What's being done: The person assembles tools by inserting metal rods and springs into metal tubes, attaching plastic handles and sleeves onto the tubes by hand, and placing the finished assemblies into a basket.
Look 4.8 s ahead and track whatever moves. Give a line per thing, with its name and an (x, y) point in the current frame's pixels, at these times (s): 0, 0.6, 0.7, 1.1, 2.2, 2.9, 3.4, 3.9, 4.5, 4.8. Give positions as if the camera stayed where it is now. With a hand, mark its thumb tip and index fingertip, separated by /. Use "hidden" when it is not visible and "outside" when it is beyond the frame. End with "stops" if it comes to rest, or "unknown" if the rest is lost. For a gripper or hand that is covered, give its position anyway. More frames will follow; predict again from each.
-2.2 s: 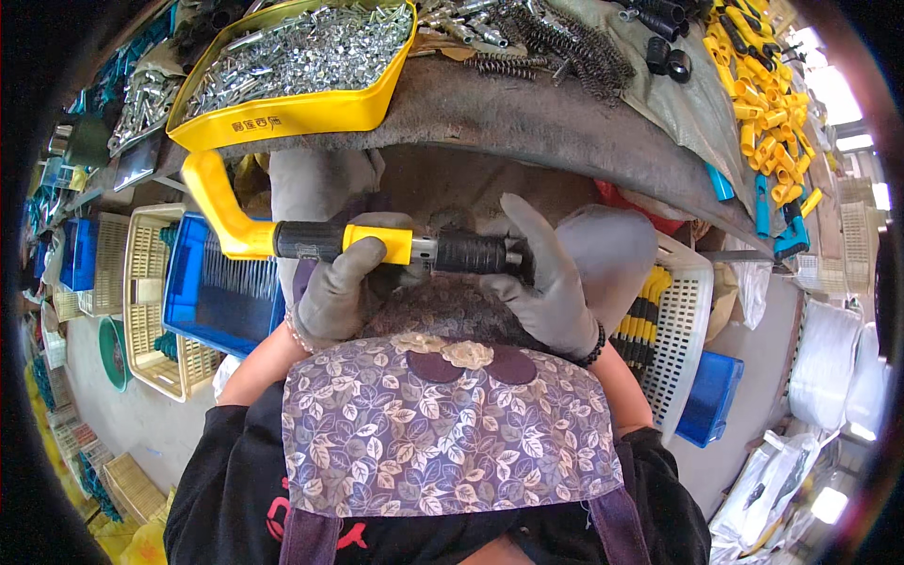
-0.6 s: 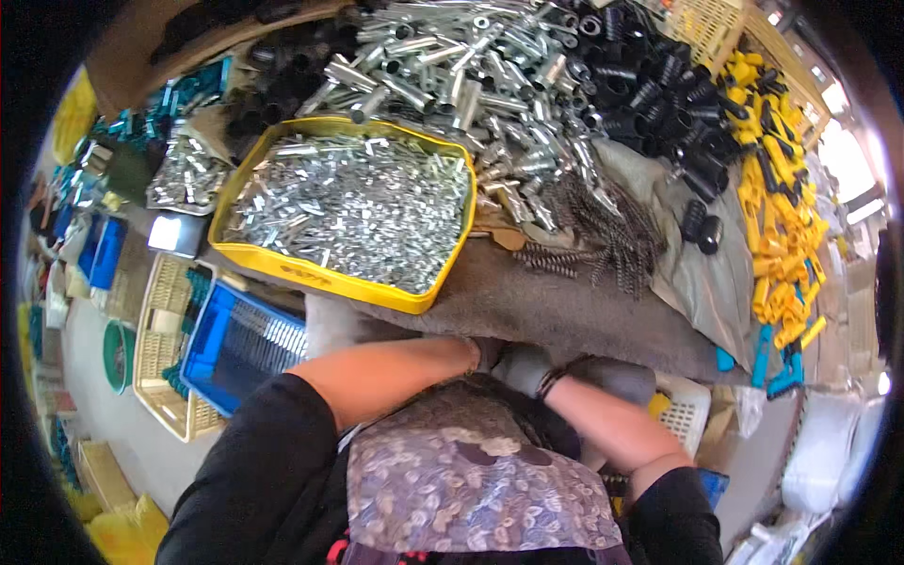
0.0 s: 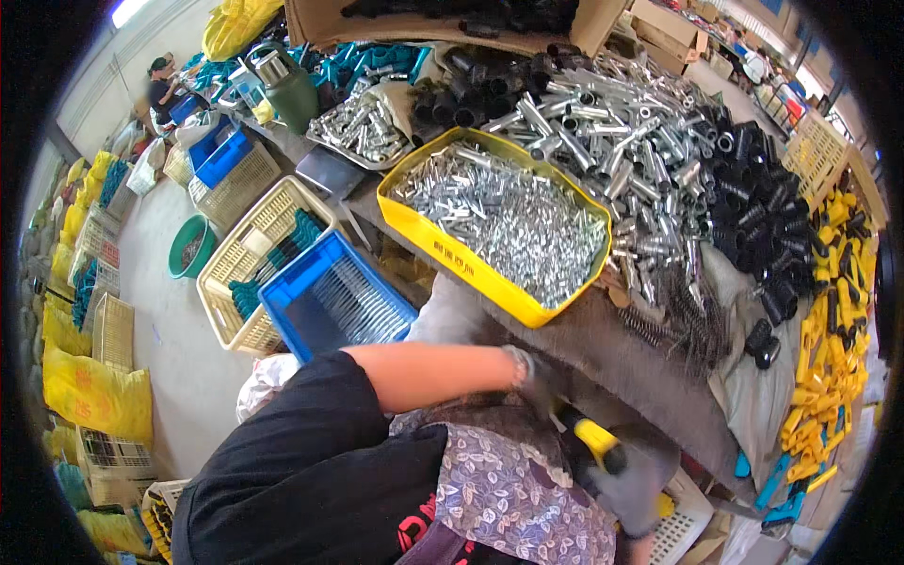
assembled yellow and black tool: (593, 438) (649, 530) (640, 538) (574, 537) (581, 552) hidden hidden hidden hidden hidden
silver metal tube: hidden hidden hidden hidden hidden hidden hidden (588, 395) (522, 413) (516, 403)
short metal insert: hidden hidden hidden hidden hidden hidden (700, 248) (651, 417) (547, 427) (541, 412)
left hand: (545, 419)/(562, 404) (621, 508)/(655, 480) (647, 532)/(655, 494) (594, 493)/(604, 467) (549, 432)/(566, 416) (495, 368)/(526, 351) (660, 141)/(644, 122) (555, 406)/(600, 378) (499, 417)/(529, 402) (498, 426)/(530, 393)
right hand: (591, 474)/(609, 453) outside outside outside (583, 542)/(592, 547) (685, 199)/(687, 174) (689, 254)/(700, 242) (645, 447)/(667, 397) (534, 443)/(548, 417) (527, 430)/(542, 399)

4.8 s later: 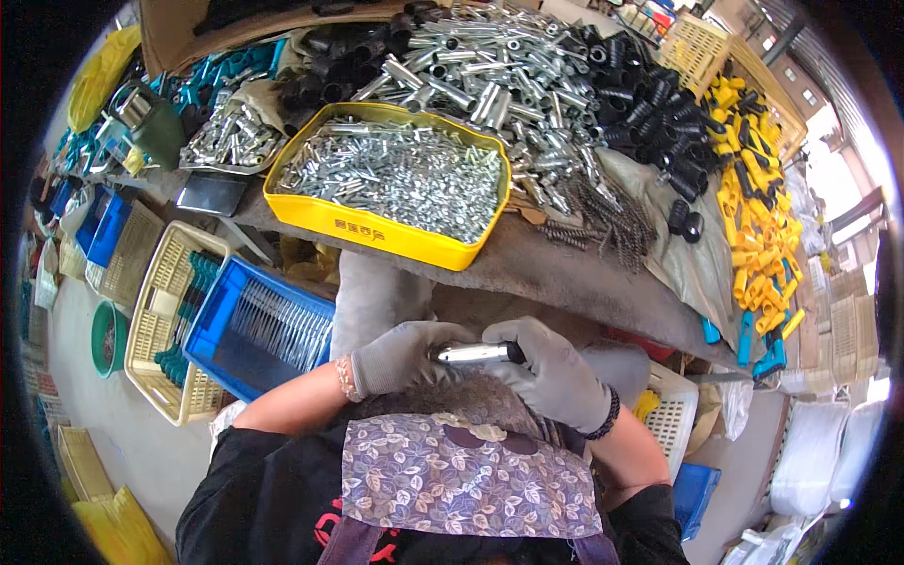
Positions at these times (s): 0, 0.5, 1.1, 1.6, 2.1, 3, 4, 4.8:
silver metal tube: (469, 353) (487, 333) (415, 349) hidden hidden (446, 365) (479, 367) (487, 355)
small coil spring: hidden hidden (466, 332) hidden hidden (481, 351) hidden hidden
thin metal rod: hidden hidden hidden hidden hidden (546, 351) (514, 359) hidden
left hand: (462, 383)/(478, 339) (475, 366)/(489, 334) (389, 363)/(386, 350) (289, 338)/(289, 325) (322, 343)/(323, 340) (425, 383)/(430, 352) (456, 378)/(451, 361) (457, 365)/(458, 352)
right hand: (493, 373)/(493, 338) (434, 87)/(457, 82) (470, 338)/(466, 313) (497, 350)/(502, 307) (490, 340)/(489, 316) (565, 354)/(572, 347) (521, 358)/(520, 351) (753, 263)/(754, 260)

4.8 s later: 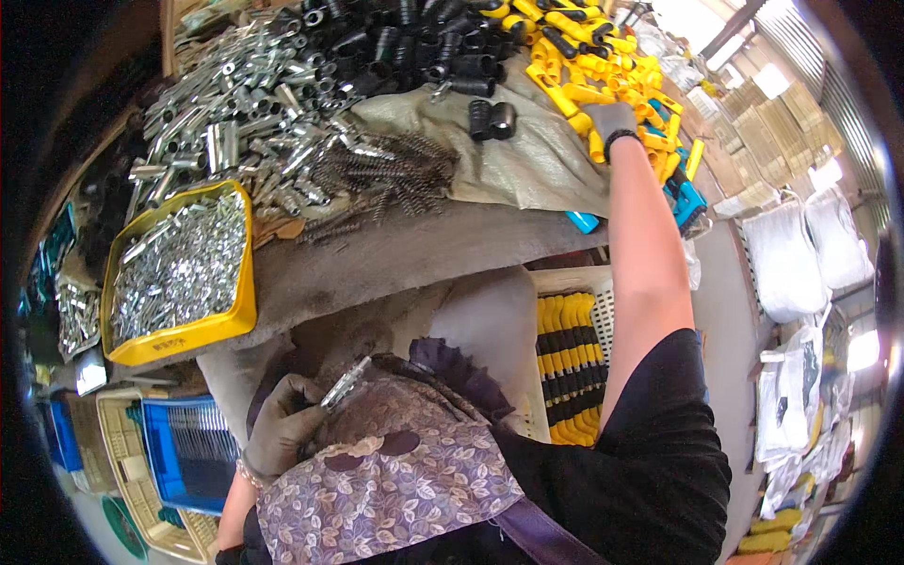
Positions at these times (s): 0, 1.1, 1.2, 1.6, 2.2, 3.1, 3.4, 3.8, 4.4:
silver metal tube: (343, 386) (300, 454) (301, 451) (297, 450) (296, 460) (295, 475) (296, 476) (305, 477) hidden
yellow slotted plastic sleeve: hidden (336, 396) (334, 410) (319, 415) (278, 402) (297, 413) (297, 413) (307, 418) (308, 416)
left hand: (322, 412)/(318, 399) (299, 434)/(297, 426) (310, 444)/(300, 415) (291, 419)/(295, 397) (277, 422)/(291, 397) (296, 433)/(305, 409) (295, 430)/(304, 409) (304, 428)/(314, 415) (308, 433)/(313, 414)
right hand: (592, 109)/(593, 106) (351, 372)/(345, 365) (346, 399)/(340, 386) (327, 402)/(322, 396) (161, 301)/(156, 292) (305, 370)/(303, 367) (309, 374)/(305, 370) (321, 374)/(314, 372) (324, 383)/(318, 379)

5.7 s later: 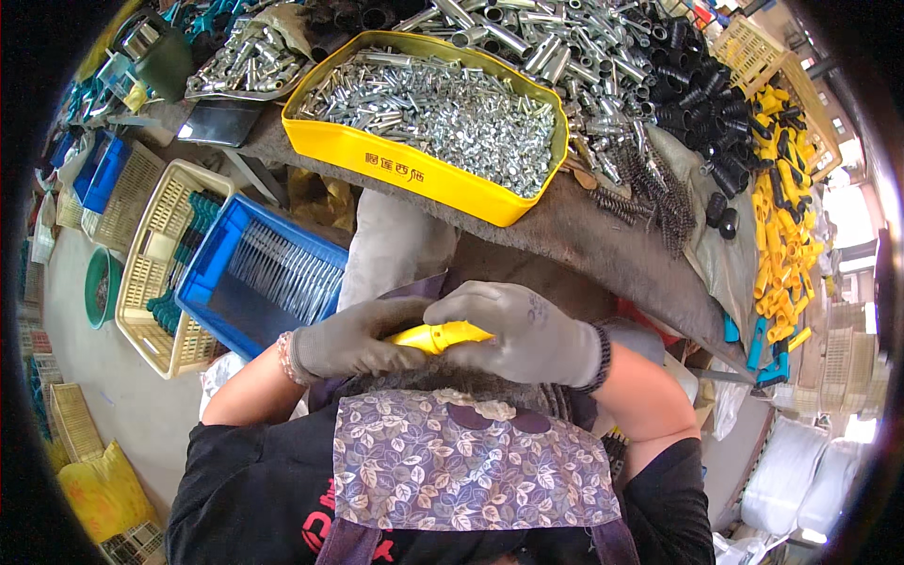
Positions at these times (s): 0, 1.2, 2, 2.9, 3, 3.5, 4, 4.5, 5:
silver metal tube: hidden (408, 345) (389, 353) (397, 337) (401, 344) (406, 353) (390, 363) (338, 302) (314, 259)
yellow slotted plastic sleeve: (439, 336) (445, 256) (417, 264) (415, 218) (420, 224) (429, 241) (434, 278) (305, 215) (254, 168)
left hand: (427, 361)/(445, 300) (425, 245)/(458, 261) (415, 256)/(440, 264) (374, 197)/(447, 187) (365, 201)/(451, 202) (388, 202)/(453, 248) (388, 251)/(465, 250) (271, 216)/(334, 208) (207, 178)/(280, 150)
right hand: (455, 358)/(437, 323) (495, 262)/(483, 249) (507, 168)/(517, 147) (498, 202)/(480, 193) (476, 230)/(456, 224) (467, 253)/(460, 235) (436, 292)/(439, 266) (352, 320)/(382, 299) (302, 297)/(317, 312)

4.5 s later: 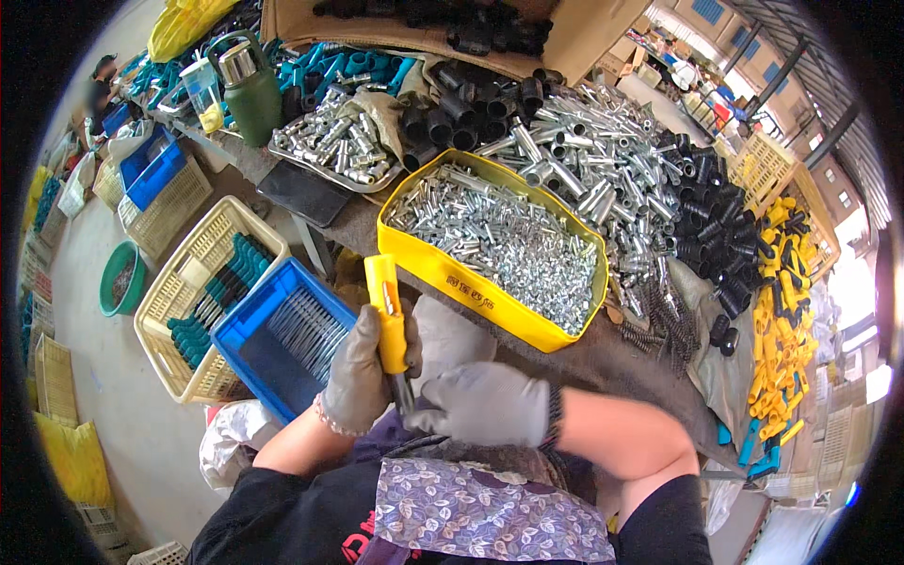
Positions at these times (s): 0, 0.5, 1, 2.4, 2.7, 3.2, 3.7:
silver metal tube: (403, 393) (396, 356) (427, 359) hidden hidden hidden hidden
yellow slotted plastic sleeve: (387, 314) (362, 268) (401, 274) (465, 414) (451, 402) (475, 388) (553, 438)
black plastic sleeve: hidden hidden hidden hidden hidden (543, 357) (576, 417)
left hand: (360, 309)/(409, 312) (320, 264)/(383, 256) (375, 270)/(420, 268) (442, 422)/(472, 414) (427, 408)/(470, 408) (465, 392)/(479, 383) (557, 413)/(563, 418)
right hand: (411, 410)/(435, 395) (375, 384)/(378, 396) (404, 375)/(427, 369) (467, 447)/(456, 408) (494, 131)/(494, 131) (563, 369)/(564, 323) (583, 423)/(608, 409)

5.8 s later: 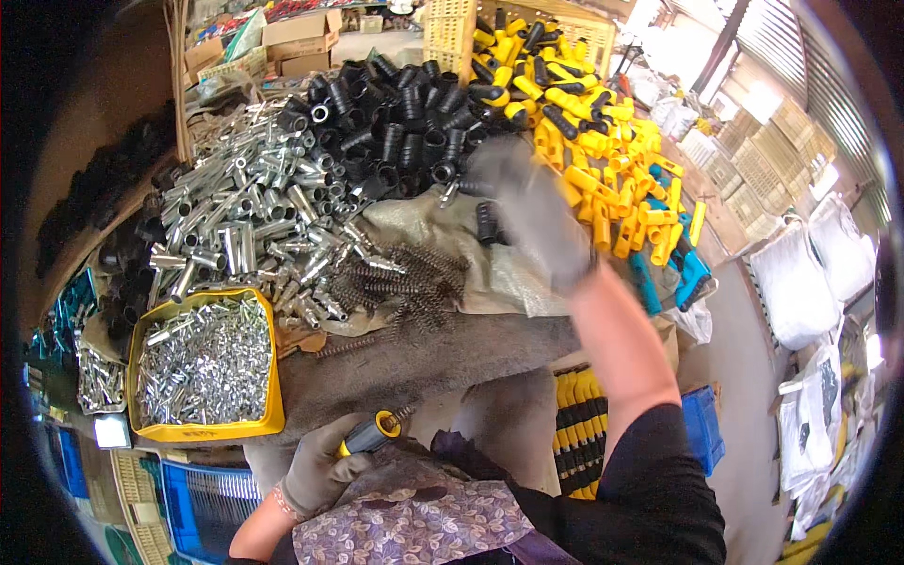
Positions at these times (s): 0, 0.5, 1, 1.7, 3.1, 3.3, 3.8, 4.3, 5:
yellow slotted plastic sleeve: (360, 438) (330, 450) (338, 507) (319, 520) (336, 559) (344, 553) (333, 514) stops
black plastic sleeve: (369, 434) (336, 441) (360, 493) (345, 504) (363, 531) (370, 522) (360, 495) (365, 499) (361, 503)
long dark coil spring: (404, 414) (358, 407) hidden hidden hidden hidden hidden hidden hidden
yellow pistol-grip handle: hidden (559, 126) (373, 477) (404, 442) (442, 530) (450, 516) (404, 442) (463, 497) (452, 456)
left hand: (383, 463)/(368, 418) (346, 474)/(334, 430) (356, 519)/(357, 478) (348, 532)/(349, 494) (333, 542)/(380, 533) (341, 532)/(379, 535) (363, 524)/(361, 485) (352, 515)/(336, 475) (366, 532)/(373, 495)
right hand: (501, 199)/(499, 161) (580, 98)/(536, 101) (355, 479)/(329, 388) (408, 493)/(388, 426) (446, 529)/(399, 500) (450, 514)/(400, 492) (422, 485)/(402, 402) (456, 484)/(459, 469) (445, 492)/(426, 421)

